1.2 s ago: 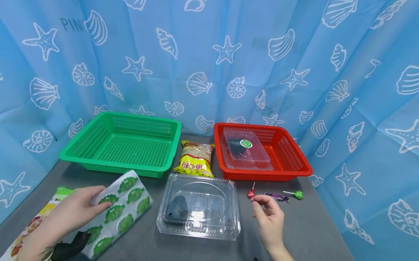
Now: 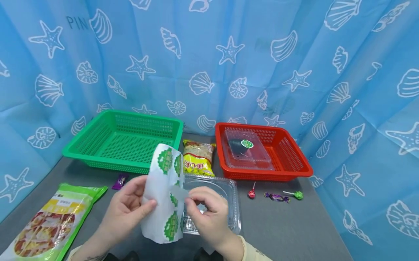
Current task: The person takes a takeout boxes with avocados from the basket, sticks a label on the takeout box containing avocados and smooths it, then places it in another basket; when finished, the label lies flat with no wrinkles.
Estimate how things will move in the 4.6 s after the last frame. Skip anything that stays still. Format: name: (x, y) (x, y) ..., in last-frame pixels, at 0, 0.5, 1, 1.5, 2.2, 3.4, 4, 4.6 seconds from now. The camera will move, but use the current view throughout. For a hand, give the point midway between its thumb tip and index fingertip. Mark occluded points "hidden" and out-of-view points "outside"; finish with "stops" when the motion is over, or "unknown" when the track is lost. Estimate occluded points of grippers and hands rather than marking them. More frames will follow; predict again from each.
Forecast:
white sheet of green stickers: (164, 194) (124, 213) (135, 224) stops
round green label sticker: (179, 194) (215, 188) (217, 187) (198, 186) (202, 180) (201, 195) stops
left hand: (157, 189) (108, 196) (115, 190) (186, 178) (202, 179) (200, 194) (198, 211) (171, 197)
right hand: (191, 199) (225, 194) (231, 192) (209, 190) (212, 181) (211, 196) (211, 206) (228, 189)

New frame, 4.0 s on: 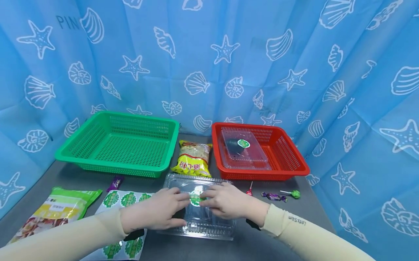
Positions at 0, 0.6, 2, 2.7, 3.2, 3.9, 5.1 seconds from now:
clear plastic takeout box with avocado: (197, 208) (197, 208) (192, 214) (194, 215) (195, 211) (263, 142) (286, 145)
round green label sticker: (196, 198) (197, 197) (193, 201) (194, 202) (194, 195) (266, 132) (289, 136)
left hand: (194, 213) (166, 199) (115, 167) stops
right hand: (208, 207) (225, 190) (220, 195) (220, 195) (227, 193) (295, 146) (318, 148)

